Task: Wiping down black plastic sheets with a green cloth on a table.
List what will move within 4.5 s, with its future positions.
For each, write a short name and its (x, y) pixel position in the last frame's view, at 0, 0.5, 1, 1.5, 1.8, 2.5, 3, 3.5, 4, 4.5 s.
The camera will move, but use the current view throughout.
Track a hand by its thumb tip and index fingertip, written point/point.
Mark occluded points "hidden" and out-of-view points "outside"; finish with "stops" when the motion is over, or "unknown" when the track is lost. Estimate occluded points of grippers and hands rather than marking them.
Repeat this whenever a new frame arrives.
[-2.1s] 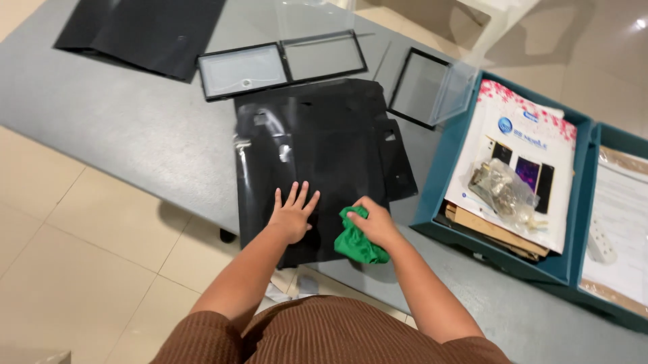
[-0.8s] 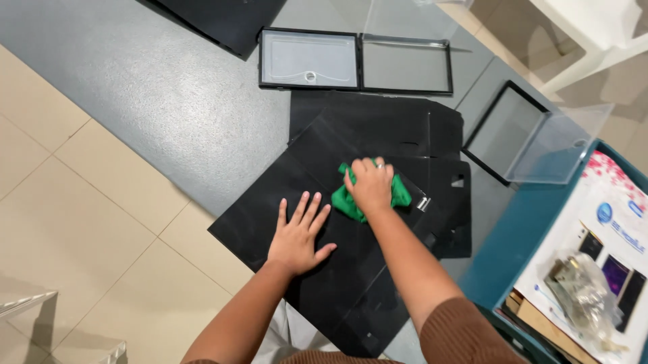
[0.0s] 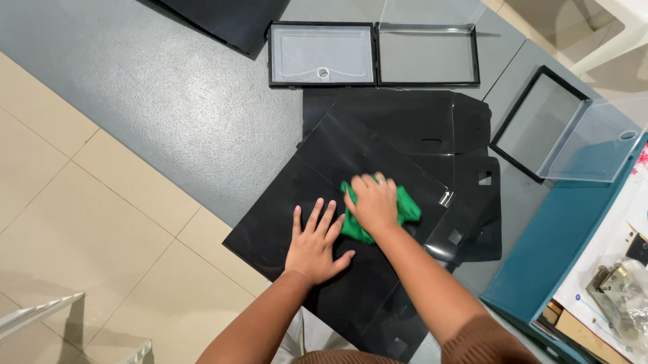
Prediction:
green cloth: (377, 210) (352, 149) (348, 174) (345, 192) (385, 249) (387, 245) (392, 242) (394, 308) (415, 324) (440, 309)
black plastic sheet with white arrow: (344, 233) (341, 223) (343, 224) (344, 225) (351, 229) (351, 237) (348, 242) (343, 246) (358, 249) (362, 237)
left hand: (352, 253)/(343, 214) (351, 252)/(341, 212) (349, 255)/(343, 220) (351, 254)/(339, 223) (349, 259)/(349, 228) (351, 256)/(348, 226) (348, 253)/(342, 226) (333, 244)/(331, 219) (303, 235)/(270, 184) (294, 201)/(294, 181)
right hand: (347, 191)/(356, 186) (329, 130)/(338, 119) (323, 154)/(331, 149) (315, 185)/(322, 174) (363, 227)/(373, 229) (373, 216)/(384, 218) (382, 213)/(393, 214) (386, 278)/(397, 279) (413, 297)/(425, 297) (433, 276)/(436, 268)

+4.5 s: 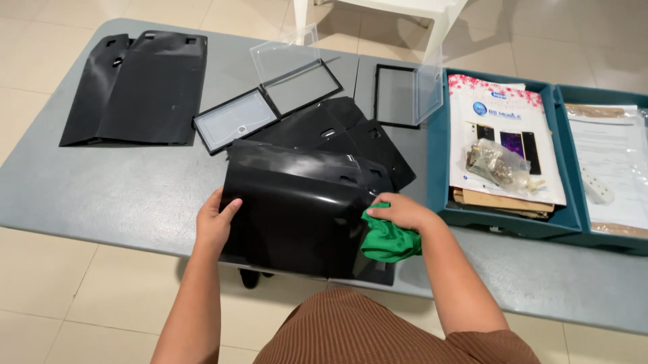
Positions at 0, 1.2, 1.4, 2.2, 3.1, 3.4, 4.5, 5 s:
green cloth: (389, 237) (385, 219) (387, 216) (246, 196) (251, 196) (250, 193) (407, 212) (387, 212)
black plastic sheet with white arrow: (306, 210) (325, 177) (333, 185) (285, 126) stops
black plastic sheet with cutouts: (140, 89) (140, 89) (140, 89) (140, 89) (122, 76) (112, 94) (306, 204) (317, 207)
left hand: (239, 202)/(234, 190) (276, 205)/(253, 208) (283, 213)/(262, 207) (208, 199)/(202, 196) (173, 144)/(176, 148) (151, 160)/(130, 178) (225, 270)/(223, 247) (268, 252)/(241, 230)
right hand: (369, 213)/(373, 211) (373, 203)/(380, 172) (372, 199)/(382, 170) (225, 183)/(230, 174) (236, 188)/(238, 181) (233, 185)/(236, 178) (406, 153)/(386, 151) (381, 182)/(381, 175)

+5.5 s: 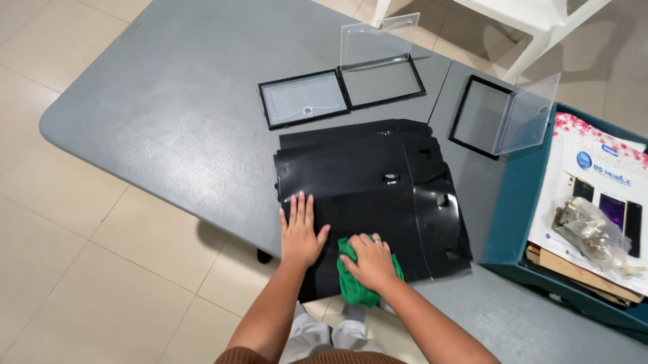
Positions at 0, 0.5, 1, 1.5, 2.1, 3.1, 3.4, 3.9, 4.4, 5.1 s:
green cloth: (364, 273) (341, 219) (339, 209) (338, 208) (326, 192) (308, 165) (354, 210) (344, 174) (380, 205) (387, 244)
black plastic sheet with cutouts: (370, 214) (353, 201) (348, 194) (351, 198) (362, 198) (369, 185) (364, 185) (367, 185) (365, 196) (369, 216)
left hand: (326, 225)/(308, 194) (321, 227)/(306, 196) (322, 232)/(304, 195) (324, 235)/(312, 198) (327, 236)/(308, 207) (335, 225)/(315, 194) (336, 226)/(313, 193) (333, 220)/(314, 190) (334, 220)/(313, 188) (353, 228)/(351, 195)
right hand: (343, 258)/(351, 247) (318, 202)/(326, 198) (320, 197)/(324, 190) (319, 198)/(322, 188) (304, 183)/(309, 176) (289, 159)/(291, 147) (332, 202)/(334, 193) (331, 160)/(334, 152) (363, 188)/(369, 182) (376, 219)/(384, 218)

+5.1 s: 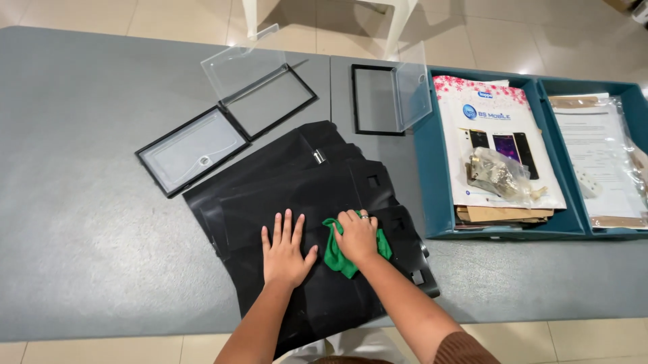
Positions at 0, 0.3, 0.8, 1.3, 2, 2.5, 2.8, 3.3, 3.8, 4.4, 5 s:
green cloth: (353, 246) (331, 203) (357, 237) (354, 179) (364, 210) (355, 183) (361, 242) (381, 230) (374, 294) (311, 292) (317, 302)
black plastic sheet with cutouts: (324, 248) (320, 240) (324, 240) (326, 236) (326, 239) (328, 240) (325, 236) (325, 238) (326, 240) (301, 240) (301, 239)
left hand: (314, 246)/(300, 213) (318, 243)/(306, 216) (319, 240)/(308, 207) (321, 239)/(313, 205) (325, 248)/(312, 208) (326, 247)/(313, 206) (326, 247)/(313, 207) (326, 248)/(315, 209) (306, 237)/(310, 212) (261, 274)/(258, 249) (256, 288)/(246, 262)
right hand: (334, 225)/(341, 221) (312, 187)/(316, 181) (342, 220)/(347, 214) (343, 159)/(349, 152) (354, 196)/(359, 184) (346, 172)/(351, 160) (349, 235)/(353, 226) (379, 210)/(387, 211) (351, 286)/(356, 276) (288, 297)/(285, 285) (292, 306)/(292, 298)

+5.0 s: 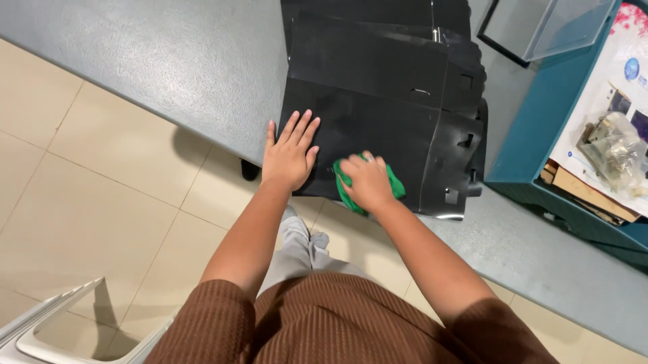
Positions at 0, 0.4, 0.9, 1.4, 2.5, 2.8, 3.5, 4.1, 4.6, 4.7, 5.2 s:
green cloth: (367, 185) (363, 182) (372, 197) (362, 188) (362, 183) (359, 179) (354, 171) (411, 188) (355, 178) (374, 187) (427, 193)
right hand: (341, 179)/(345, 172) (337, 181)/(336, 170) (347, 199)/(345, 189) (338, 192)/(339, 179) (333, 175)/(338, 170) (331, 173)/(337, 166) (324, 164)/(328, 156) (395, 171)/(403, 167) (330, 171)/(338, 160) (354, 178)/(361, 168) (429, 179)/(444, 174)

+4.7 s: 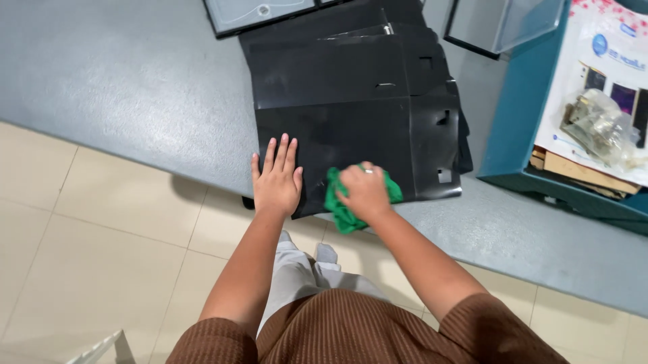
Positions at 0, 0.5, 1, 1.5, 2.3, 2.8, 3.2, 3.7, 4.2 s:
green cloth: (359, 197) (413, 196) (399, 197) (551, 189) (404, 217) (378, 178) (395, 161) (398, 169) (406, 182)
black plastic sheet with cutouts: (352, 121) (353, 123) (358, 144) (419, 116) (370, 186) (362, 161) (365, 168) (358, 162) (355, 161)
left hand: (299, 169)/(293, 140) (305, 171)/(298, 142) (337, 213)/(356, 181) (426, 141)/(429, 127) (335, 148)/(334, 119) (332, 167)/(345, 136) (349, 180)/(356, 145) (368, 171)/(366, 136) (370, 171)/(363, 132)
right hand: (338, 192)/(344, 181) (413, 182)/(427, 174) (401, 173)/(404, 175) (572, 161)/(586, 157) (396, 197)/(403, 190) (379, 181)/(388, 153) (397, 159)/(401, 140) (387, 177)/(386, 146) (394, 186)/(393, 155)

